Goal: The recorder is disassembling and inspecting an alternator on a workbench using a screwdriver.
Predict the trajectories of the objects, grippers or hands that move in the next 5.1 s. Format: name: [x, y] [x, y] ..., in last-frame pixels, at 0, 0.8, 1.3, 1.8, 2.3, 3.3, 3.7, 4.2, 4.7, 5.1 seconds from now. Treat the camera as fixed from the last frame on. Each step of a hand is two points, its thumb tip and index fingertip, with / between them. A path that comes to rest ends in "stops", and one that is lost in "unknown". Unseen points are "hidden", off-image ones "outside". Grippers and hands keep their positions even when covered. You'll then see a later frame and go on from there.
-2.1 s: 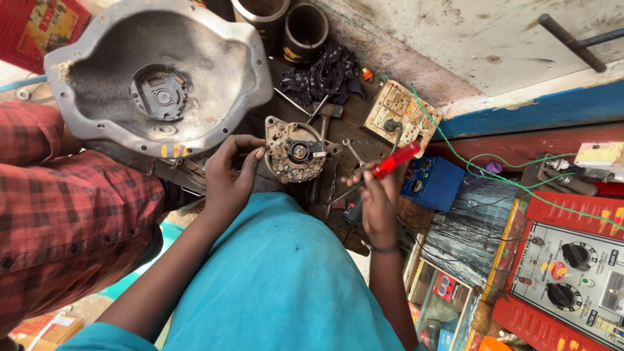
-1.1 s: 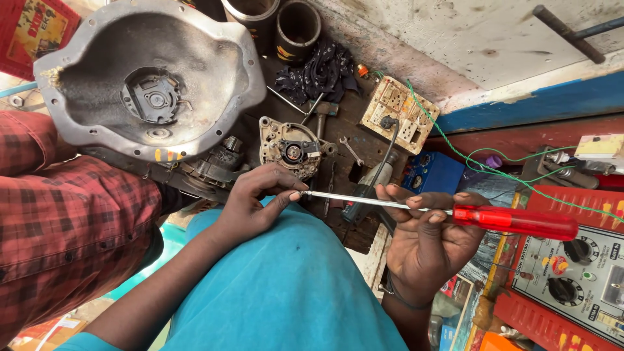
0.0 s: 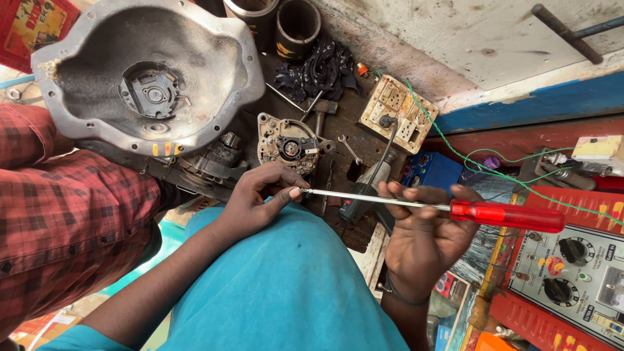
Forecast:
red-handled screwdriver: [439, 207] [388, 180] [414, 180] [417, 162] [407, 152] [373, 142] [373, 144] [364, 145] [355, 141] [359, 130]
small screw: [304, 190] [295, 182] [305, 165] hidden hidden hidden hidden hidden hidden hidden
left hand: [299, 193]/[302, 188] [295, 190]/[299, 178] [272, 158]/[276, 142] [299, 159]/[313, 146] [307, 161]/[310, 150] [301, 157]/[297, 146] [301, 157]/[297, 147] [299, 156]/[296, 145] [299, 154]/[295, 144] [295, 151]/[293, 137]
right hand: [431, 203]/[456, 185] [361, 178]/[365, 174] [372, 171]/[379, 168] [344, 158]/[356, 153] [329, 153]/[339, 149] [307, 151]/[310, 146] [307, 151]/[309, 147] [305, 151]/[306, 146] [302, 148]/[303, 142] [306, 145]/[309, 137]

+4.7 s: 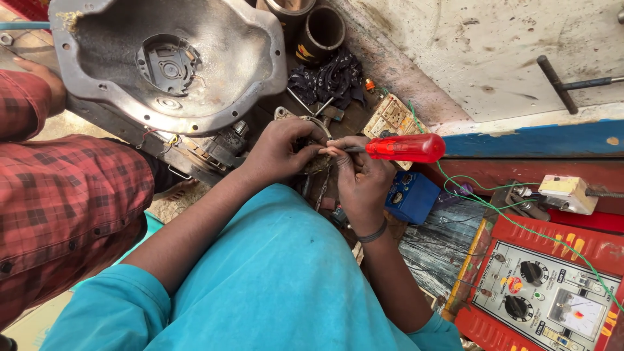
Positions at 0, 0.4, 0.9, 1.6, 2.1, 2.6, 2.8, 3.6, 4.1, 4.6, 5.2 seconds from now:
red-handled screwdriver: [384, 148] [386, 139] [375, 125] [375, 139] [374, 134] [370, 138] [371, 135] [379, 135] [404, 141] [397, 145] [391, 147]
right hand: [332, 146]/[334, 141] [334, 145]/[338, 138] [340, 141]/[342, 127] [332, 145]/[341, 136] [337, 143]/[348, 135] [329, 143]/[334, 137] [337, 142]/[334, 133] [336, 149]/[350, 130] [385, 146]/[430, 116] [377, 148]/[420, 121] [380, 148]/[424, 117]

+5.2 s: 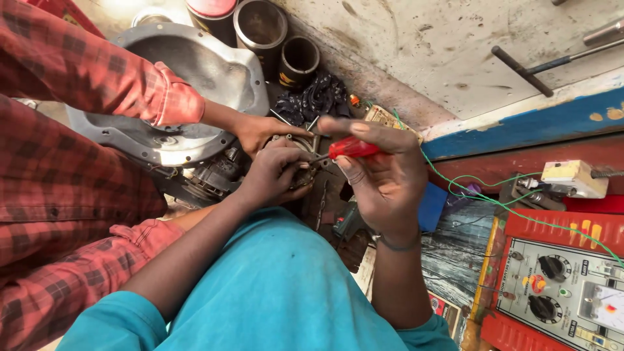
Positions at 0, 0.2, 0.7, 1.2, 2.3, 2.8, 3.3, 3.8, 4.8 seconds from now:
red-handled screwdriver: [343, 150] [339, 149] [343, 139] hidden [305, 135] [298, 120] [297, 130] [297, 141] [267, 133]
alternator: [292, 164] [288, 162] [286, 162] [285, 151] [287, 154] stops
left hand: [304, 176]/[310, 159] [308, 171]/[311, 159] [308, 171]/[311, 158] [302, 162]/[312, 153] [301, 181]/[289, 130] [302, 179]/[290, 136] [298, 177]/[287, 141] [294, 174]/[289, 152] [285, 156]/[285, 144]
right hand: [338, 153]/[363, 119] [324, 150]/[352, 118] [347, 131]/[356, 115] [384, 144]/[361, 147] [347, 107]/[341, 135] [346, 112]/[343, 144] [321, 103]/[329, 140] [368, 122]/[367, 151] [318, 111]/[332, 136]

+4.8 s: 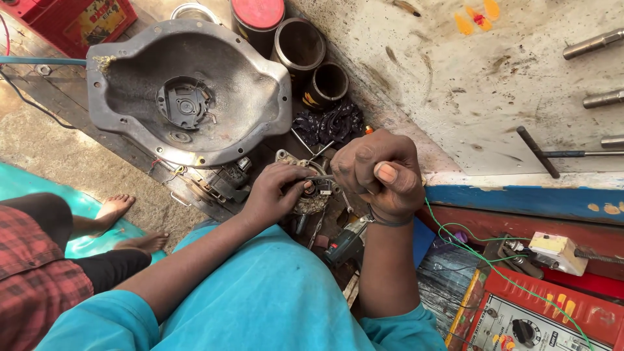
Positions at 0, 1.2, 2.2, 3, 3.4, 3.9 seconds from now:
red-handled screwdriver: [324, 176] [307, 174] [304, 164] [319, 185] [427, 236] [327, 214]
alternator: [306, 185] [301, 183] [296, 177] [299, 184] [293, 187] [301, 189]
left hand: [307, 186]/[310, 174] [309, 195]/[309, 175] [309, 193]/[303, 159] [305, 197]/[303, 160] [303, 205]/[285, 163] [296, 200]/[294, 159]
right hand: [387, 172]/[382, 191] [367, 165]/[372, 175] [363, 147]/[351, 176] [383, 192]/[362, 193] [479, 235]/[465, 236] [349, 183]/[347, 176]

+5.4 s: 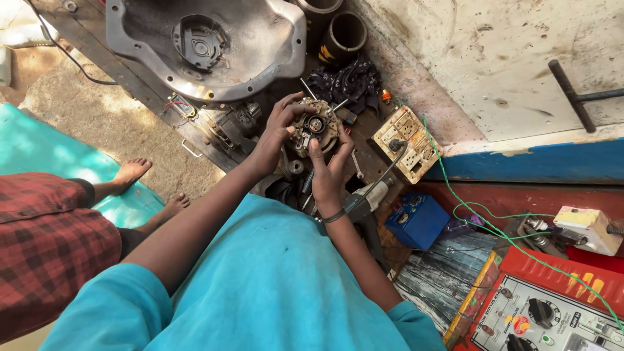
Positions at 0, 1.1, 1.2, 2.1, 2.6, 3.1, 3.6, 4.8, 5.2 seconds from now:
alternator: [314, 127] [308, 139] [308, 138] [307, 137] [305, 138] [306, 137] stops
small finned regulator with wires: [182, 106] hidden hidden hidden [180, 111] [188, 135] [228, 154] [315, 198] [322, 198]
left hand: [292, 133]/[311, 110] [187, 49]/[173, 28] [193, 48]/[178, 22] [137, 60]/[118, 52] [188, 110]/[168, 100] [179, 129]/[169, 132] [212, 146]/[220, 146] [289, 209]/[289, 202] [300, 215]/[298, 198]
right hand: [315, 144]/[337, 126] [314, 153]/[337, 132] [314, 153]/[337, 132] [311, 152]/[334, 131] [310, 151]/[332, 131] [311, 152]/[335, 131] [308, 170]/[309, 157] [318, 209]/[316, 173] [324, 204]/[329, 175]

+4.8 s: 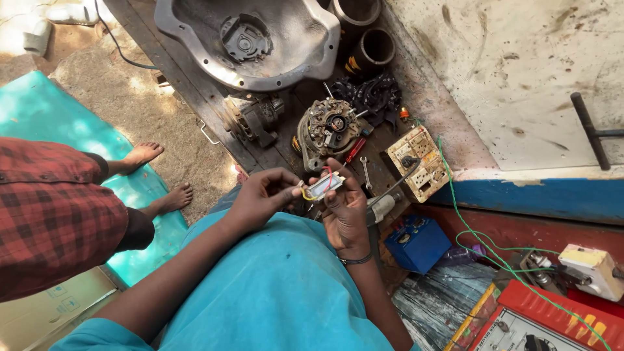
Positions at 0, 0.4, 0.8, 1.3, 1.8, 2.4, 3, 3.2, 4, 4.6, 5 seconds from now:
small finned regulator with wires: [325, 185] [332, 186] [339, 185] [337, 182] [354, 171] [350, 159] [339, 162] [342, 152] [346, 145] [343, 142] [344, 139]
left hand: [297, 192]/[299, 186] [309, 197]/[309, 182] [315, 198]/[314, 191] [313, 178]/[310, 177] [325, 171]/[323, 169] [325, 166]/[325, 159] [335, 175]/[335, 159] [340, 167]/[335, 155] [337, 163]/[338, 154] [336, 155]/[332, 114] [336, 142]/[334, 99]
right hand: [328, 192]/[330, 161] [334, 189]/[342, 165] [336, 183]/[345, 170] [330, 182]/[338, 171] [354, 174]/[366, 162] [352, 160]/[365, 152] [360, 149]/[368, 143] [359, 137]/[368, 128] [347, 149]/[354, 139] [344, 146]/[353, 132] [337, 153]/[352, 128]

